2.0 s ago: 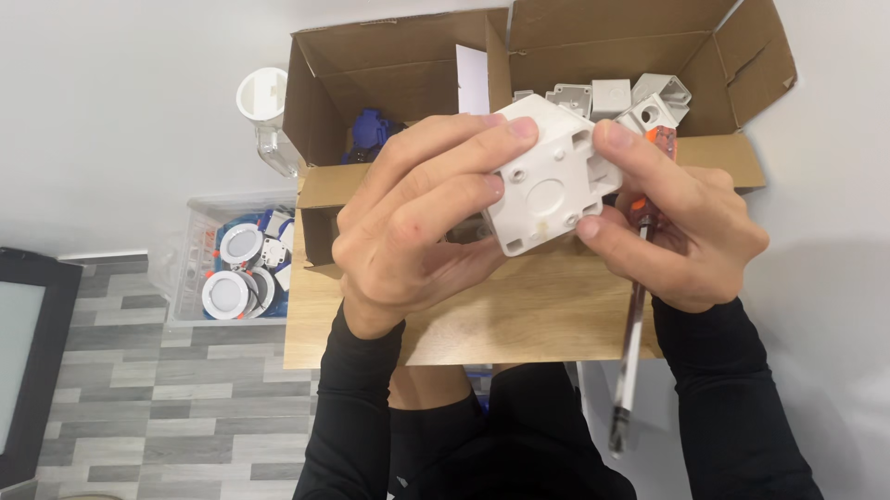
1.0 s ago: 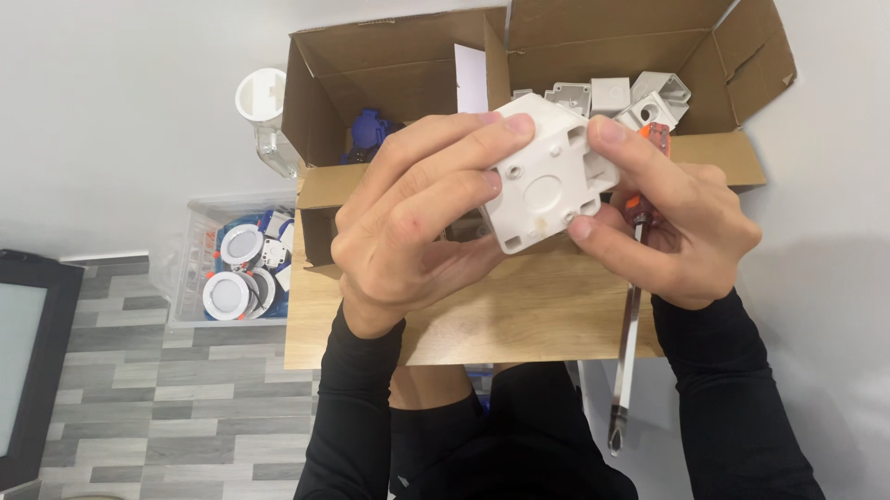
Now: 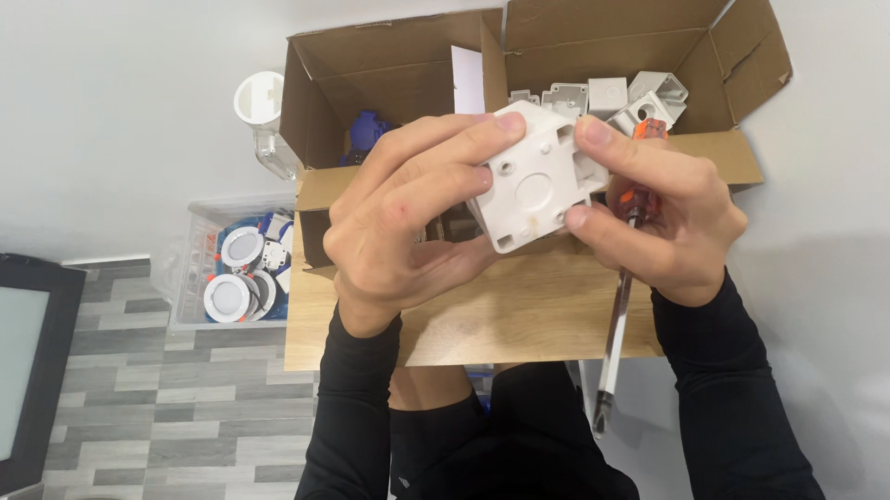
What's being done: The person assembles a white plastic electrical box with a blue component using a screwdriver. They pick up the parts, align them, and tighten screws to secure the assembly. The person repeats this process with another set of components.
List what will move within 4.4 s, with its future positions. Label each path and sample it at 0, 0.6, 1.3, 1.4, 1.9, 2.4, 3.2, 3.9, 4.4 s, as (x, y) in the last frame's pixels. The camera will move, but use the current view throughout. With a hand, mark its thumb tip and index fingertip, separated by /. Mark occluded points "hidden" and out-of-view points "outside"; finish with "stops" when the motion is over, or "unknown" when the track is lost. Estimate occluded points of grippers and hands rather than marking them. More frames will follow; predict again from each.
white plastic box housing: (535, 175) (533, 171) (538, 171) (535, 167) (592, 100) (584, 116) hidden hidden hidden
orange-handled screwdriver: (624, 278) (624, 277) (615, 289) (612, 270) (645, 167) (641, 119) (586, 197) (582, 309) (598, 293)
left hand: (536, 206)/(482, 182) (532, 187)/(479, 179) (547, 196)/(500, 168) (552, 193)/(499, 156) (556, 116)/(528, 71) (493, 78)/(477, 98) (251, 228)/(249, 236) (344, 277)/(322, 262) (349, 281)/(345, 274)
right hand: (581, 180)/(573, 204) (590, 175)/(577, 203) (567, 217)/(589, 180) (555, 206)/(594, 151) (588, 124)/(638, 83) (615, 107)/(671, 126) (602, 196)/(590, 187) (594, 298)/(564, 301) (595, 279)/(584, 284)

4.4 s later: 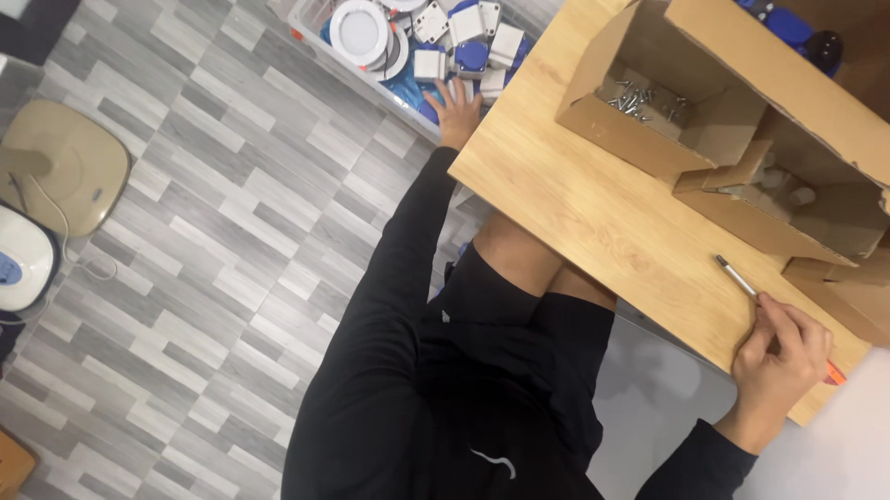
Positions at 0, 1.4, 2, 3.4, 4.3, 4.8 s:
orange-handled screwdriver: (779, 317) (788, 315) (809, 316) stops
white electrical box with blue lid: hidden (519, 163) (699, 313) (703, 309) stops
left hand: (477, 106)/(475, 95) (517, 166)/(527, 138) (719, 326)/(738, 304) (734, 341)/(742, 320) (737, 330)/(745, 321) (726, 324)/(740, 324)
right hand: (770, 300)/(761, 298) (749, 301)/(755, 294) (668, 308)/(720, 281) (671, 305)/(703, 286) stops

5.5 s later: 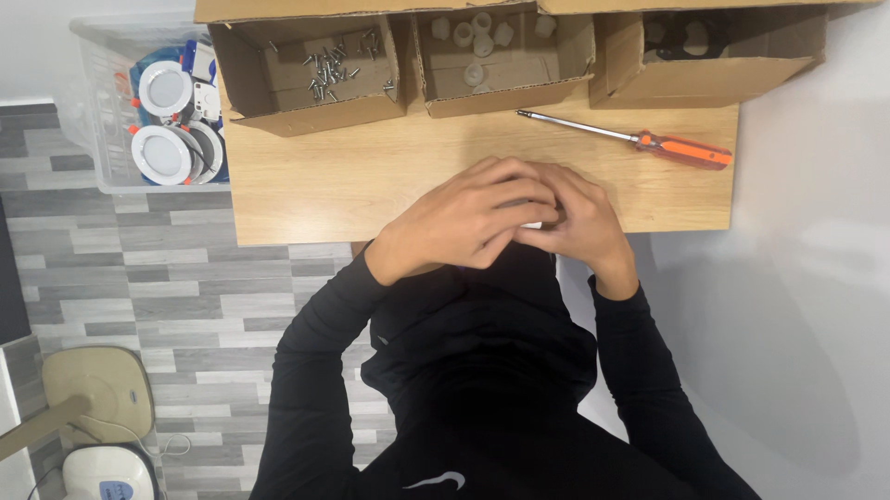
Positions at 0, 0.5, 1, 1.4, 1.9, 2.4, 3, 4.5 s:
orange-handled screwdriver: (627, 136) (627, 136) (627, 136) (627, 136) (627, 136) (627, 136) (622, 140) (625, 212)
white electrical box with blue lid: (527, 212) (518, 209) (513, 203) (513, 202) (512, 204) (517, 211) (492, 179) (475, 173)
small white threaded cap: hidden hidden (446, 110) (447, 101) (464, 80) (433, 50) (433, 50) hidden
left hand: (521, 218)/(553, 218) (532, 198)/(528, 184) (444, 116)/(473, 97) (459, 105)/(465, 97) (486, 97)/(471, 84) (541, 223)/(543, 207) (490, 219)/(507, 156) (501, 201)/(487, 154)
right hand: (506, 217)/(520, 172) (503, 225)/(522, 175) (496, 233)/(516, 168) (496, 232)/(514, 168) (494, 232)/(513, 170) (517, 238)/(532, 165) (658, 157)/(680, 136) (710, 215)/(703, 211)

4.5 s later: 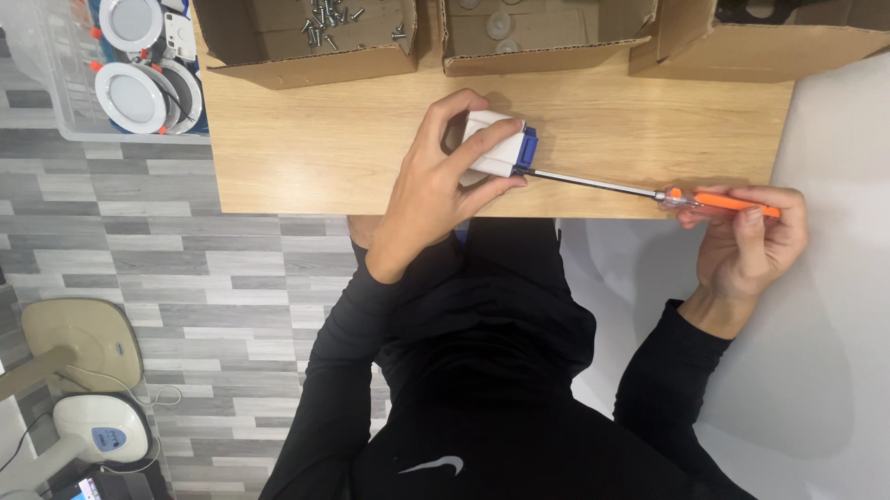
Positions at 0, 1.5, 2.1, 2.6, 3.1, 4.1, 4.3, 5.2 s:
left hand: (526, 179)/(516, 124) (526, 180)/(515, 126) (526, 178)/(516, 125) (525, 178)/(515, 125) (526, 178)/(515, 124) (529, 175)/(516, 123) (518, 169)/(515, 124) (509, 170)/(514, 127)
right hand: (750, 206)/(740, 200) (703, 215)/(703, 209) (703, 205)/(694, 208) (735, 202)/(687, 206) (693, 221)/(716, 217) (705, 211)/(704, 207) (699, 223)/(716, 217) (718, 215)/(706, 203)

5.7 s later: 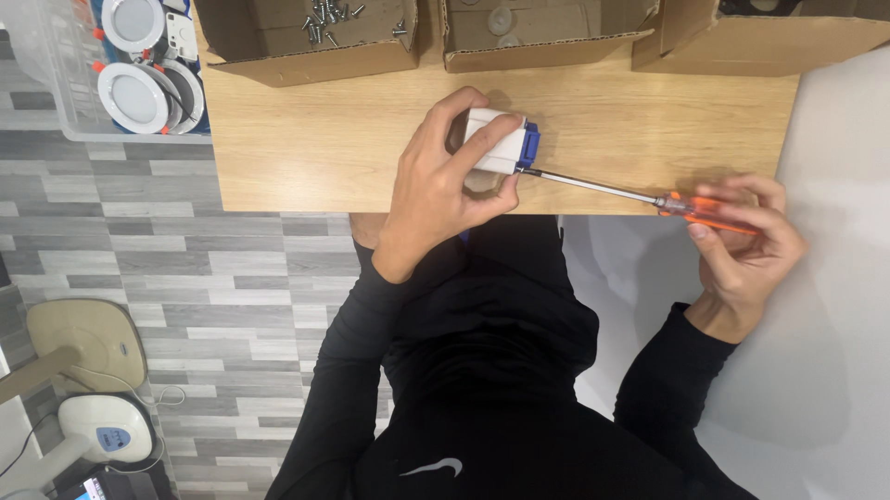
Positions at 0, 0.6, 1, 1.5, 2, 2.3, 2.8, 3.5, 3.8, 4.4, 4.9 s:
orange-handled screwdriver: (651, 200) (652, 204) (657, 209) (668, 201) (676, 180) (688, 184) (654, 199) (636, 201) (636, 203) (634, 204) (630, 198)
small metal screw: (523, 169) (523, 168) (527, 172) (440, 98) hidden hidden hidden hidden hidden hidden hidden
left hand: (511, 167)/(513, 123) (521, 166)/(515, 123) (532, 171)/(523, 129) (439, 104)/(429, 98) (521, 164)/(498, 104) (536, 175)/(519, 122) (508, 168)/(501, 156) (531, 182)/(522, 135) stops
right hand: (693, 226)/(720, 209) (701, 229)/(713, 226) (706, 233)/(716, 240) (721, 233)/(735, 234) (725, 226)/(746, 212) (769, 210)/(776, 206) (738, 217)/(743, 209) (727, 213)/(702, 205) (696, 220)/(700, 207) (702, 209)/(686, 209) (718, 202)/(688, 198)

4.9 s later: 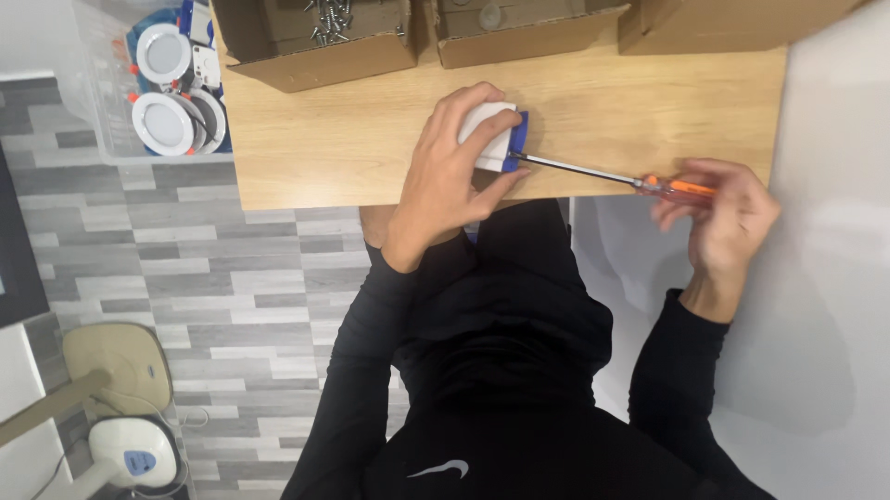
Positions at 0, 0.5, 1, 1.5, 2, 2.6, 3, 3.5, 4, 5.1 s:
orange-handled screwdriver: (629, 179) (637, 176) (638, 173) (638, 176) (640, 180) (645, 176) (642, 176) (641, 173) (655, 179) (668, 155)
left hand: (530, 165)/(516, 118) (534, 174)/(521, 122) (531, 178)/(522, 125) (527, 177)/(523, 129) (531, 179)/(527, 132) (506, 168)/(524, 128) (507, 163)/(523, 126) (507, 159)/(521, 124) (517, 157)/(518, 148) (351, 16)/(337, 34)
right hand: (716, 173)/(687, 174) (678, 208)/(702, 184) (676, 198)/(693, 190) (687, 192)/(695, 187) (680, 201)/(695, 192) (680, 200)/(700, 190) (686, 190)/(697, 185) (692, 188)/(697, 179) (698, 211)/(718, 199) (716, 190)/(733, 177)

